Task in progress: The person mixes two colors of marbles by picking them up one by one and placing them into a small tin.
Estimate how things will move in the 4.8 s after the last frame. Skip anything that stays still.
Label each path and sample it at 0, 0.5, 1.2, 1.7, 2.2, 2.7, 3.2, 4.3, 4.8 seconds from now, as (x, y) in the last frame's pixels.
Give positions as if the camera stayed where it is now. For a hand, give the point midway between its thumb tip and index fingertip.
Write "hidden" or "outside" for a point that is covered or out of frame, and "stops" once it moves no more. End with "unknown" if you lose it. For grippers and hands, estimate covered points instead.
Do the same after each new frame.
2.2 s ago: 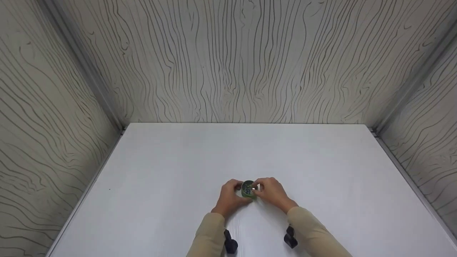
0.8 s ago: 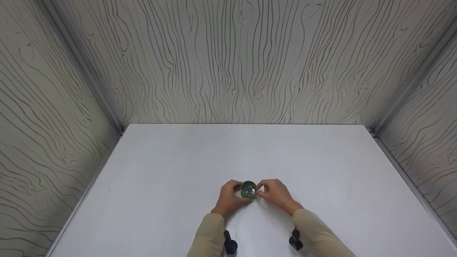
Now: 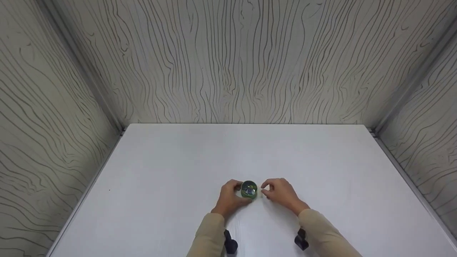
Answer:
right hand: (267, 195) (272, 193) (279, 191) (284, 192) (285, 197) stops

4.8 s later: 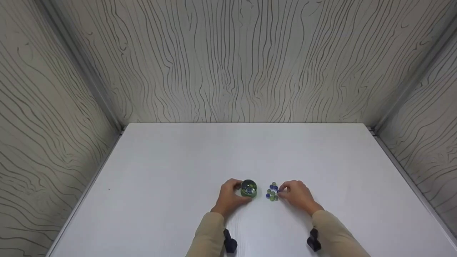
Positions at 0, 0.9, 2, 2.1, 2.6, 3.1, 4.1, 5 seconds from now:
blue glass marble: (278, 191) (278, 189) (266, 187) (266, 187) (262, 186) (260, 185) (255, 186) (254, 187)
right hand: (285, 199) (284, 196) (271, 195) (271, 195) (267, 193) (265, 193) (260, 193) (260, 193)

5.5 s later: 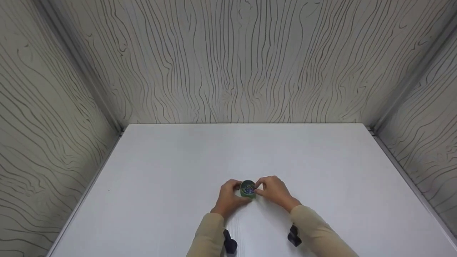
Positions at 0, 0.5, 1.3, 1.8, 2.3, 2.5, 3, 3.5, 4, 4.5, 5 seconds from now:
right hand: (261, 196) (264, 195) (270, 197) (274, 197) (278, 198) (282, 197) stops

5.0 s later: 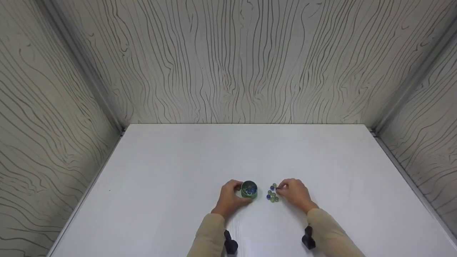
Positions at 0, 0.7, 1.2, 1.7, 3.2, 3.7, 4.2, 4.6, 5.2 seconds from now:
blue glass marble: (277, 188) (278, 189) (279, 189) (275, 187) (264, 186) (261, 185) (257, 186) (254, 186) hidden
right hand: (284, 197) (284, 197) (286, 196) (282, 195) (270, 193) (266, 192) (263, 192) stops

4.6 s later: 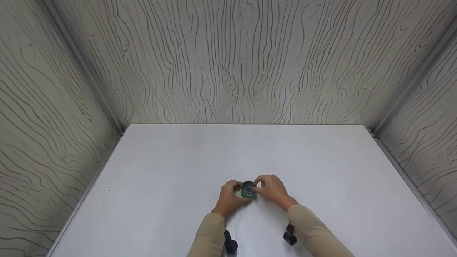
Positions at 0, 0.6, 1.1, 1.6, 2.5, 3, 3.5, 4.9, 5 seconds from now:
right hand: (259, 193) (261, 194) (263, 195) (266, 194) (276, 192) stops

